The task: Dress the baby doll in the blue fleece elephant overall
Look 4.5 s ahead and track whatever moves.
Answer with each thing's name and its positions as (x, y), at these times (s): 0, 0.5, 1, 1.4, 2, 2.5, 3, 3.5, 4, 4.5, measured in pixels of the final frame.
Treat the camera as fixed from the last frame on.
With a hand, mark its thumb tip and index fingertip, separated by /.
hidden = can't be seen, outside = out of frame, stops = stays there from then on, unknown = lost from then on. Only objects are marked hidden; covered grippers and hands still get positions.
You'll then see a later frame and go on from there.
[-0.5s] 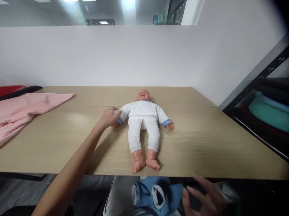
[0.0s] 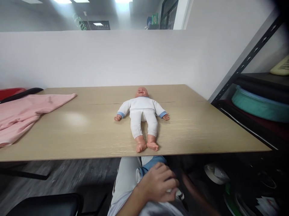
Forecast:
blue fleece elephant overall: (153, 164) (161, 175) (182, 177) (157, 127) (148, 102) (142, 91) (138, 86) (139, 88) (140, 88) (141, 98)
left hand: (175, 188)/(176, 182) outside (168, 174)/(167, 150) (157, 124)/(151, 121) (147, 98)/(136, 91) (139, 102)/(143, 94) (138, 103)/(140, 103) (138, 98)/(139, 103) (140, 98)/(140, 104) (145, 125)/(146, 121)

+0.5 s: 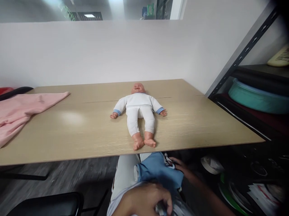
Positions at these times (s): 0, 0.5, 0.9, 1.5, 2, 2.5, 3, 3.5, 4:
blue fleece elephant overall: (159, 172) hidden (149, 125) (141, 97) (136, 85) (131, 80) (131, 82) (133, 82) (133, 92)
left hand: outside/(169, 215) (165, 172)/(164, 148) (152, 122)/(147, 118) (142, 94)/(131, 87) (134, 99)/(139, 90) (133, 99)/(135, 100) (133, 94)/(135, 99) (135, 95)/(136, 101) (140, 123)/(142, 118)
right hand: (169, 160)/(167, 162) (172, 157)/(175, 160) (162, 124)/(161, 120) (152, 85)/(154, 93) (144, 101)/(135, 97) (146, 106)/(138, 102) (148, 111)/(135, 104) (148, 104)/(137, 105) (145, 126)/(139, 119)

